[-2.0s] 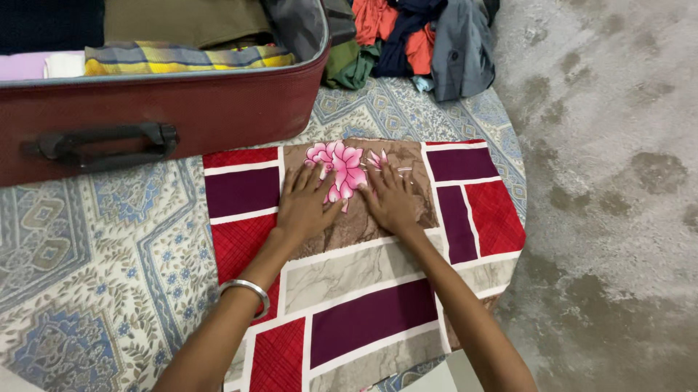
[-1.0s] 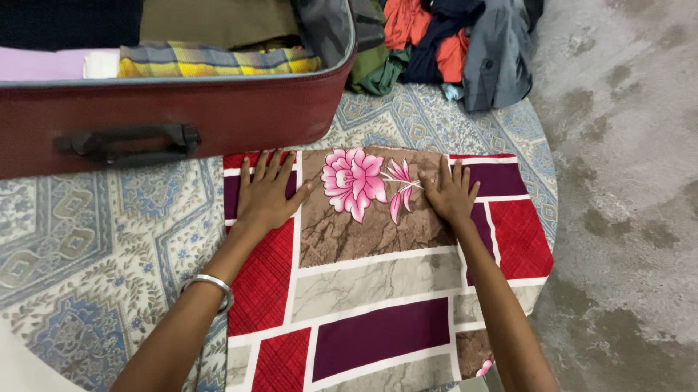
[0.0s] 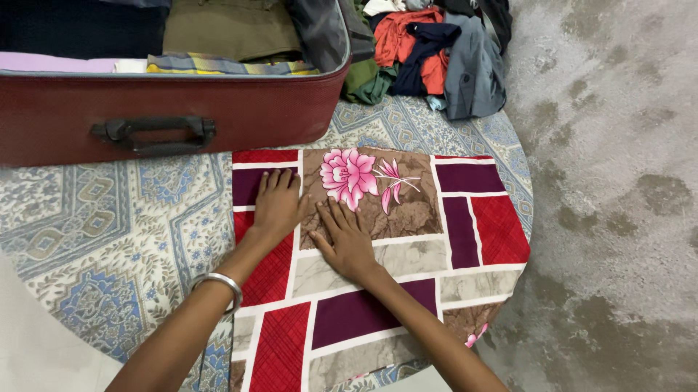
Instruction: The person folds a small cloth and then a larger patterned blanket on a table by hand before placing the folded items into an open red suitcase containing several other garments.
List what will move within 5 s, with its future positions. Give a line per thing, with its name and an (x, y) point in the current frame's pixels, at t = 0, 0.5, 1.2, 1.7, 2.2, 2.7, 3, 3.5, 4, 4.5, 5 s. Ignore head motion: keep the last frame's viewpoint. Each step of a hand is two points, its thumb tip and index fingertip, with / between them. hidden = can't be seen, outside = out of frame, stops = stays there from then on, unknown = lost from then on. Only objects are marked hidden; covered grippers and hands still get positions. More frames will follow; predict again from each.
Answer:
red, purple and brown floral patchwork cloth: (369, 256) (369, 256) (369, 256) (369, 256) (369, 256) (369, 256) (369, 256) (358, 252) (367, 240) (380, 234) (374, 232)
left hand: (310, 196)/(302, 178) (329, 222)/(327, 199) (329, 222)/(323, 200) (329, 223)/(324, 204) (337, 262)/(340, 240) (335, 261)/(341, 239) (335, 260)/(341, 239) (349, 241)/(341, 238) (443, 208)/(435, 197) (506, 179)/(486, 186) (486, 181)/(478, 188)
right hand: (314, 235)/(322, 203) (371, 222)/(382, 192) (454, 229)/(468, 208) (476, 230)/(490, 215) (380, 262)/(388, 231) (465, 248)/(485, 232) (507, 257)/(518, 251) (537, 277)/(511, 272) (515, 287)/(522, 290) (520, 301)/(525, 296) (506, 311)/(513, 309)

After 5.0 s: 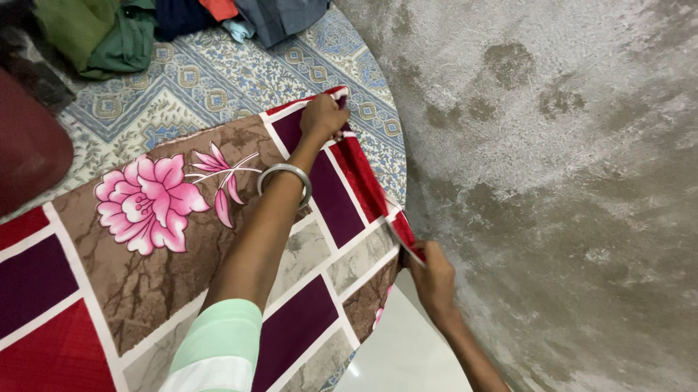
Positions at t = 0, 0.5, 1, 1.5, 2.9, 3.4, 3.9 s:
red, purple and brown floral patchwork cloth: (207, 267) (203, 263) (205, 269) (198, 281) (193, 281) (191, 280) (179, 283)
left hand: (346, 109)/(341, 121) (329, 94)/(330, 99) (297, 97)/(292, 98) (305, 113)/(308, 103) (325, 133)/(304, 100) (324, 132)/(301, 98) (323, 123)/(315, 121)
right hand: (411, 252)/(417, 248) (422, 250)/(424, 249) (421, 269)/(423, 260) (394, 291)/(402, 262) (392, 230)/(400, 208) (407, 239)/(412, 230) (404, 263)/(411, 258)

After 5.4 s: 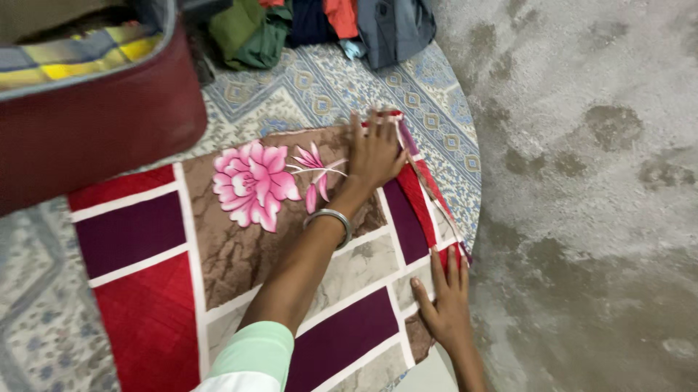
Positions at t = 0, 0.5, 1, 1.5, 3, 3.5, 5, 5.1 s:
red, purple and brown floral patchwork cloth: (278, 261) (278, 261) (278, 261) (276, 291) (288, 293) (282, 299) (303, 286) (303, 286)
left hand: (410, 151)/(396, 133) (347, 175)/(337, 167) (139, 185)/(124, 181) (95, 185)/(73, 190) (109, 191)/(93, 192) (106, 188)/(96, 184) (205, 193)/(186, 159) (204, 188)/(178, 153)
right hand: (417, 285)/(436, 252) (419, 279)/(438, 246) outside/(260, 365) outside outside outside outside/(184, 355) outside/(183, 345)

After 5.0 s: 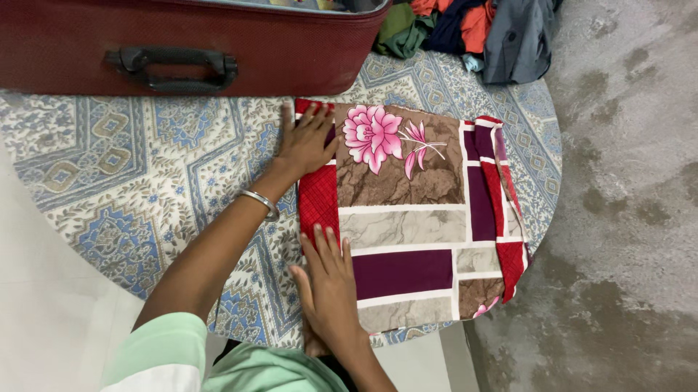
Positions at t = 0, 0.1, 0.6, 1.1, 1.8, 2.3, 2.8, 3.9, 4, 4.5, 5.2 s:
red, purple and brown floral patchwork cloth: (406, 218) (406, 218) (406, 218) (404, 215) (424, 213) (436, 212) (433, 217) (428, 214) (424, 212) (432, 212) (433, 220)
left hand: (338, 138)/(330, 110) (338, 135)/(327, 104) (338, 131)/(319, 102) (307, 115)/(287, 102) (345, 102)/(334, 98) (402, 109)/(394, 88) (424, 122)/(419, 106) (513, 139)/(493, 143) (501, 135)/(488, 137) (450, 112)/(445, 116) (433, 115)/(428, 112)
right hand: (295, 270)/(308, 237) (287, 270)/(308, 231) (280, 351)/(311, 296) (312, 340)/(312, 326) (362, 338)/(365, 330) (434, 326)/(431, 321) (437, 327)/(442, 323) (484, 298)/(490, 294) (486, 299)/(492, 294) (479, 306)/(491, 296) (471, 318)/(475, 302)

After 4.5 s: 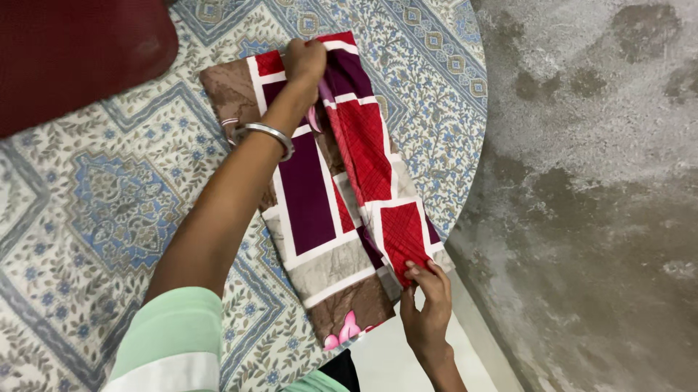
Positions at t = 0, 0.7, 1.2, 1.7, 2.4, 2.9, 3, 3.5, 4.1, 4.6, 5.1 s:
red, purple and brown floral patchwork cloth: (329, 187) (330, 200) (322, 198) (327, 195) (321, 198) (321, 198) (321, 198) (322, 202) (316, 201) (325, 199) (328, 199)
left hand: (319, 45)/(318, 51) (293, 57)/(286, 54) (296, 66)/(289, 46) (302, 74)/(292, 59) (341, 100)/(318, 63) (341, 95)/(311, 57) (340, 96)/(311, 58) (344, 106)/(334, 75) (239, 94)/(223, 68) (203, 81)/(185, 59) (212, 93)/(200, 85)
right hand: (409, 281)/(415, 273) (403, 300)/(400, 285) (397, 297)/(412, 272) (440, 278)/(444, 261) (337, 161)/(355, 131) (380, 229)/(404, 196) (390, 239)/(416, 208) (408, 267)/(441, 250) (402, 248)/(421, 222) (329, 75)/(334, 52) (307, 71)/(315, 59)

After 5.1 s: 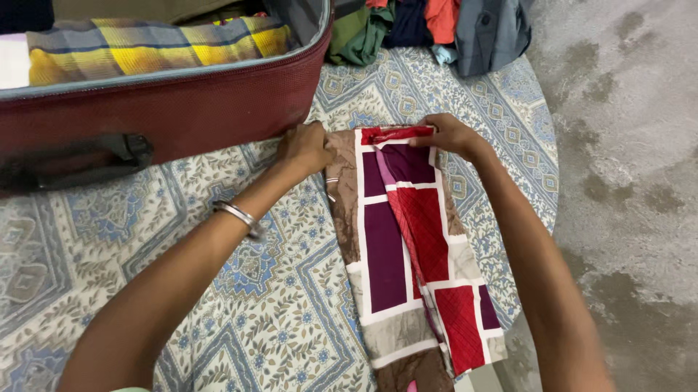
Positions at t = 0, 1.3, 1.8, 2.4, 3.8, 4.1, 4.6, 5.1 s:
red, purple and brown floral patchwork cloth: (409, 261) (427, 284) (433, 309) (426, 307) stops
left hand: (333, 154)/(323, 145) (412, 233)/(411, 225) (388, 343)/(416, 347) (427, 350)/(447, 343) (371, 257)/(367, 240) (357, 247)/(354, 242) (360, 247)/(356, 240) (412, 309)/(404, 250)
right hand: (411, 144)/(417, 133) (504, 192)/(510, 189) (519, 327)/(513, 314) (486, 337)/(476, 317) (481, 239)/(480, 234) (465, 217)/(466, 220) (473, 215)/(479, 212) (426, 280)/(434, 242)

